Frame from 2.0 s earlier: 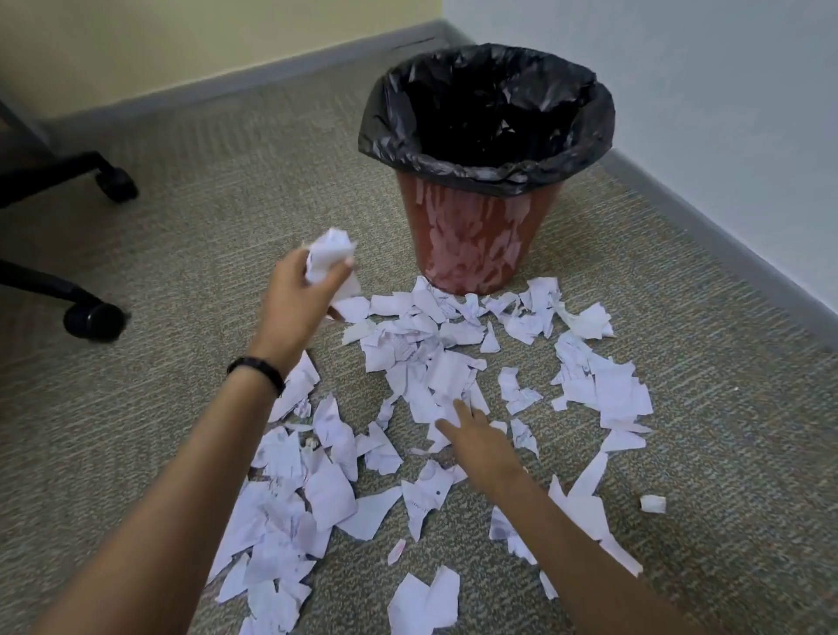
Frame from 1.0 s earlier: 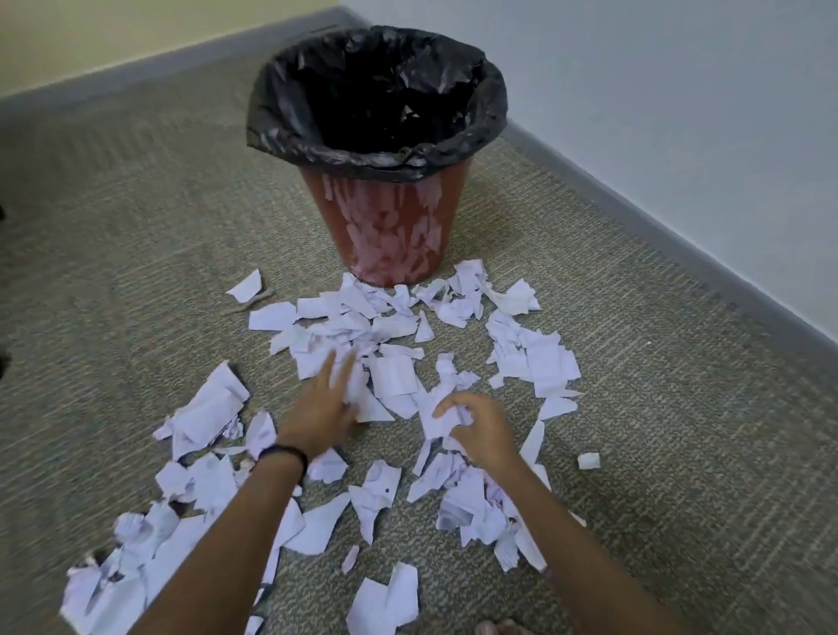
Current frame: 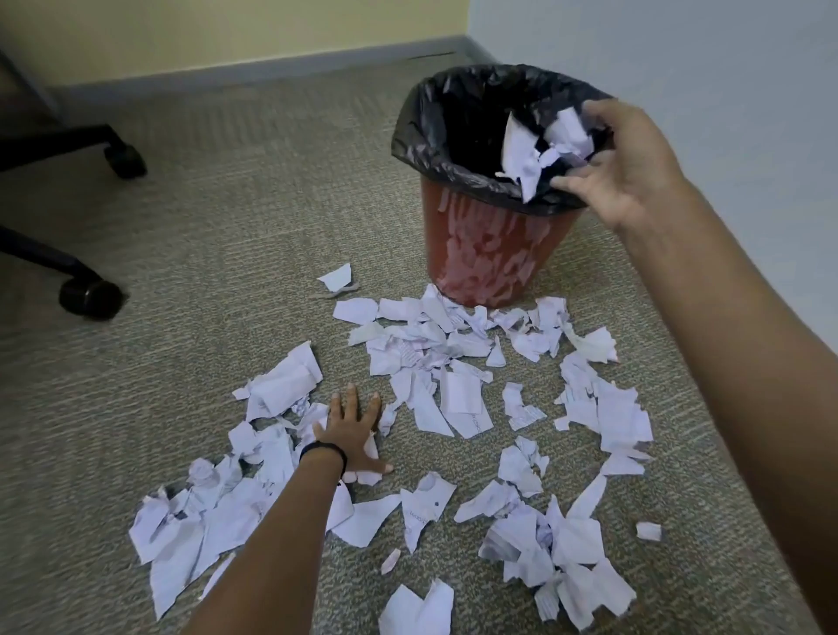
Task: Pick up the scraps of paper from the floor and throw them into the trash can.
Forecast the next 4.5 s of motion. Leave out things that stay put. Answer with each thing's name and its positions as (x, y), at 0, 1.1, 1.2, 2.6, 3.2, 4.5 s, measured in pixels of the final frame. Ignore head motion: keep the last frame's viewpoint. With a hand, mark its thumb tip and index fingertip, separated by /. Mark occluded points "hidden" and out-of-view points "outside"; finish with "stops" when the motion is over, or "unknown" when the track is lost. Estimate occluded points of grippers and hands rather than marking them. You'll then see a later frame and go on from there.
large torn white paper pieces: (418, 609) (410, 631) (401, 600) (417, 532) (430, 544) (418, 540)
small bunch of white paper scraps: hidden hidden hidden (427, 547) (445, 367) hidden
handful of white paper scraps: (509, 526) (509, 526) (509, 526) (494, 536) (527, 406) hidden
left hand: (389, 469)/(376, 394) outside outside (423, 584)/(414, 573) (434, 373)/(436, 374) (348, 504)/(381, 439)
right hand: (573, 114)/(573, 107) outside (428, 633)/(422, 618) (486, 542)/(473, 493) (537, 411)/(541, 391) (397, 522)/(392, 466)

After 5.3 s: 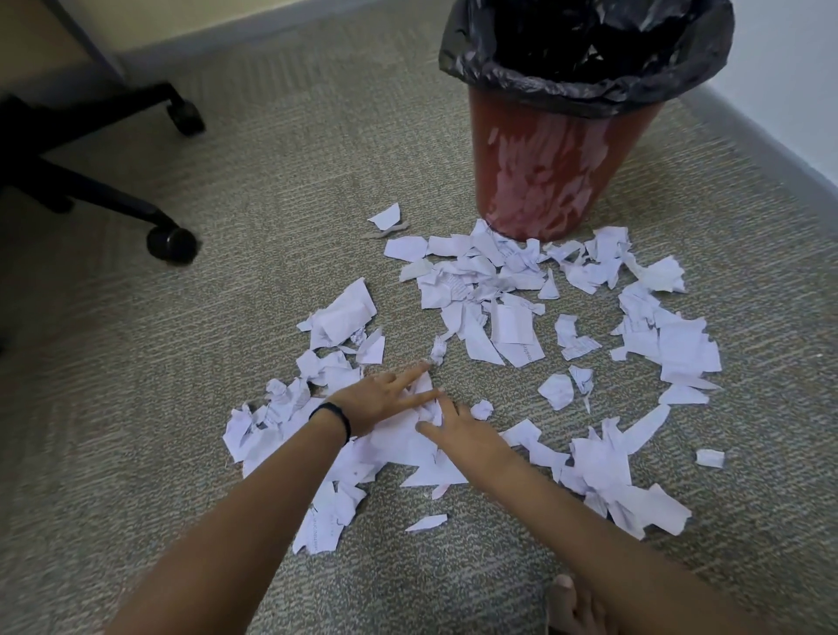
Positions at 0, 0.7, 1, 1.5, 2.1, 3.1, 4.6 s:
handful of white paper scraps: (409, 416) (408, 422) (436, 383) (500, 143) (564, 81) (567, 67) (567, 67)
handful of white paper scraps: (439, 443) (433, 465) (487, 369) (665, 90) hidden hidden hidden
handful of white paper scraps: hidden hidden (509, 258) (509, 258) (509, 258) (476, 258) (514, 297)
left hand: (369, 392)/(445, 383) (398, 396)/(418, 392) (416, 376)/(436, 371) (508, 158)/(514, 166) outside/(562, 10) (356, 395)/(336, 338) (338, 391)/(341, 340)
right hand: (471, 457)/(423, 416) (451, 454)/(439, 447) (472, 376)/(476, 358) (633, 104)/(652, 85) (646, 37)/outside (473, 289)/(478, 242) (499, 314)/(493, 311)

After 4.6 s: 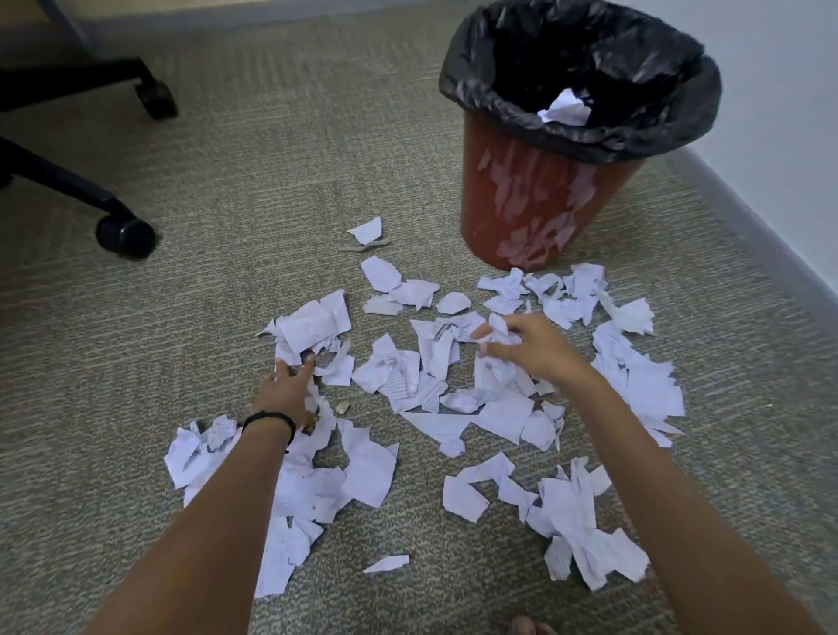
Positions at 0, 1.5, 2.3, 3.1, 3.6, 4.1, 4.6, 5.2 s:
handful of white paper scraps: (304, 380) (337, 352) (385, 359) (392, 364) (406, 368) (404, 359) (397, 357) (387, 340)
handful of white paper scraps: hidden (478, 393) (450, 405) (441, 409) (428, 407) (450, 393) (569, 228) hidden
left hand: (301, 412)/(309, 357) (336, 349)/(323, 321) (378, 354)/(372, 335) (397, 407)/(417, 348) (383, 374)/(403, 358) (383, 362)/(395, 350) (382, 360)/(386, 354) (372, 342)/(371, 323)
right hand: (479, 347)/(473, 343) (462, 401)/(470, 362) (469, 432)/(437, 404) (438, 434)/(425, 393) (450, 434)/(423, 413) (464, 401)/(459, 400) (546, 230)/(549, 226) (637, 111)/(677, 71)

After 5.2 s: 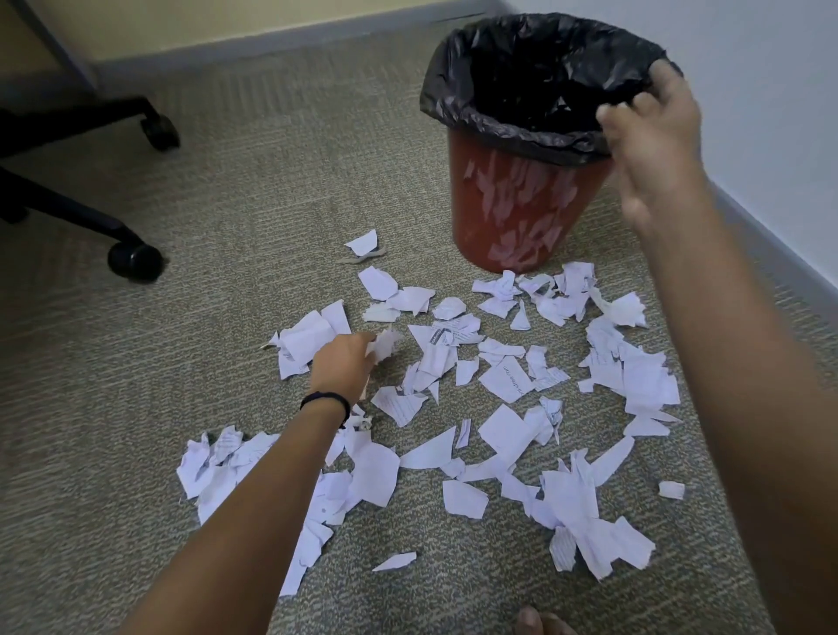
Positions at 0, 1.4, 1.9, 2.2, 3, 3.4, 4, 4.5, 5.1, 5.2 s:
handful of white paper scraps: (385, 344) (540, 105) hidden hidden hidden hidden hidden hidden hidden hidden
small bunch of white paper scraps: (504, 431) (504, 431) (504, 431) (483, 432) (625, 117) hidden hidden hidden hidden hidden
small bunch of white paper scraps: hidden hidden hidden hidden (435, 363) (435, 363) (426, 371) (424, 368) (408, 348) (426, 299)
handful of white paper scraps: (570, 494) (570, 494) (570, 494) (570, 494) (570, 494) (570, 494) (570, 494) (542, 483) (547, 377) (563, 326)
left hand: (370, 347)/(370, 330) (549, 27)/(530, 68) (457, 376)/(444, 332) (424, 411)/(443, 361) (419, 399)/(438, 359) (415, 400)/(432, 358) (412, 370)/(413, 363) (400, 362)/(415, 350) (388, 343)/(405, 345) (408, 307)/(425, 305)
right hand: (599, 115)/(634, 77) (523, 453)/(512, 392) (531, 447)/(516, 395) (512, 433)/(487, 407) (630, 103)/(635, 97) (635, 97)/(626, 71) (539, 448)/(554, 410) (532, 479)/(543, 444) (531, 365)/(531, 347) (550, 315)/(549, 301)

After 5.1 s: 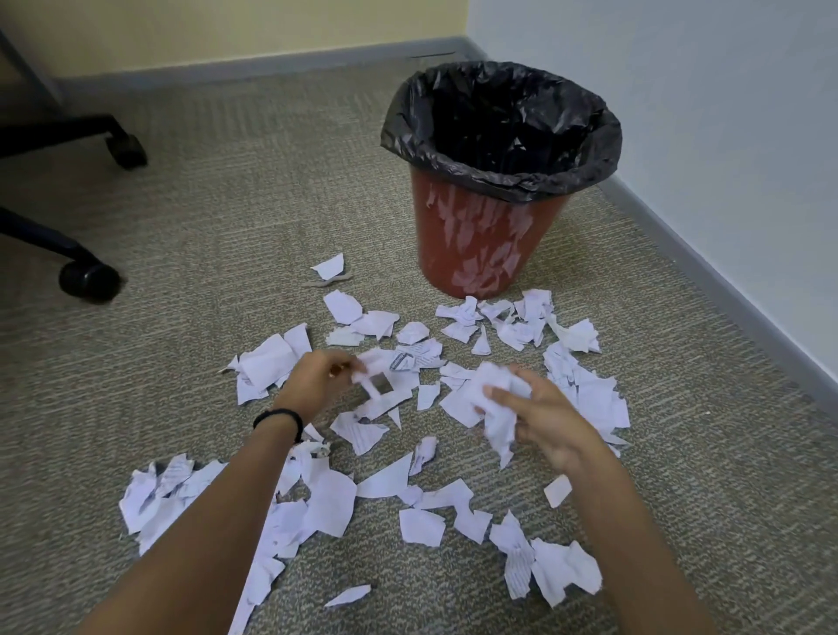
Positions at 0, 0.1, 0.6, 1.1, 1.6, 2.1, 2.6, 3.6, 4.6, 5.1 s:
small bunch of white paper scraps: (368, 373) (384, 325) (485, 103) hidden hidden hidden hidden hidden hidden hidden
handful of white paper scraps: (498, 403) (510, 355) (548, 121) hidden hidden hidden hidden hidden hidden hidden
handful of white paper scraps: hidden hidden (440, 366) (440, 366) (440, 364) (417, 363) (434, 388) (524, 133) hidden hidden
stack of large white paper scraps: (268, 363) (268, 363) (268, 363) (268, 363) (268, 363) (268, 363) (268, 363) (272, 358) (278, 343) (332, 349)
left hand: (347, 368)/(364, 370) (366, 333)/(382, 332) (478, 113)/(487, 91) (376, 361)/(374, 337) (332, 428)/(349, 372) (328, 411)/(354, 366) (323, 405)/(355, 364) (321, 374)/(319, 351) (288, 368)/(282, 367) (307, 337)/(320, 333)
right hand: (483, 391)/(484, 373) (500, 343)/(500, 329) (557, 83)/(555, 90) (557, 298)/(549, 290) (441, 394)/(442, 342) (444, 385)/(410, 353) (466, 394)/(448, 397) (533, 132)/(530, 124) (421, 466)/(410, 416) (481, 452)/(457, 428)

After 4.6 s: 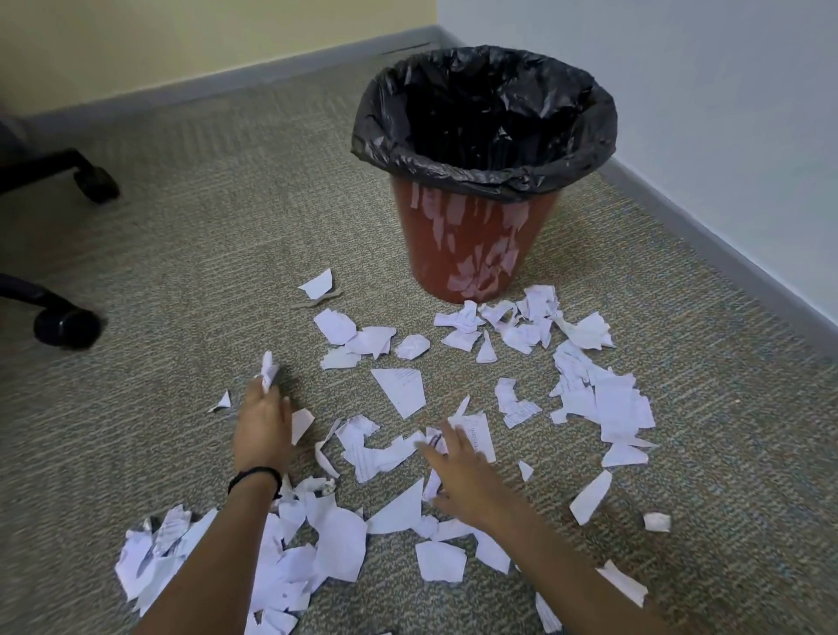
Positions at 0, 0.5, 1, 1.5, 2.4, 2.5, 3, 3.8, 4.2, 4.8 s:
stack of large white paper scraps: (268, 374) (325, 376) (476, 208) (476, 144) hidden hidden hidden hidden hidden hidden
small bunch of white paper scraps: (469, 439) (465, 437) (465, 438) (466, 438) (465, 431) (465, 430) (463, 430) (470, 372) (512, 115) hidden
left hand: (281, 401)/(275, 401) (295, 368)/(309, 362) (431, 210)/(443, 207) (450, 110)/(439, 115) (313, 504)/(270, 435) (314, 505)/(271, 436) (306, 498)/(270, 437) (301, 507)/(275, 439) stops
right hand: (434, 493)/(417, 438) (498, 471)/(468, 447) (513, 476)/(475, 445) (524, 485)/(478, 446) (512, 468)/(474, 422) (500, 458)/(465, 408) (471, 452)/(454, 405) (434, 373)/(433, 367) (489, 98)/(494, 86) (518, 405)/(508, 385)

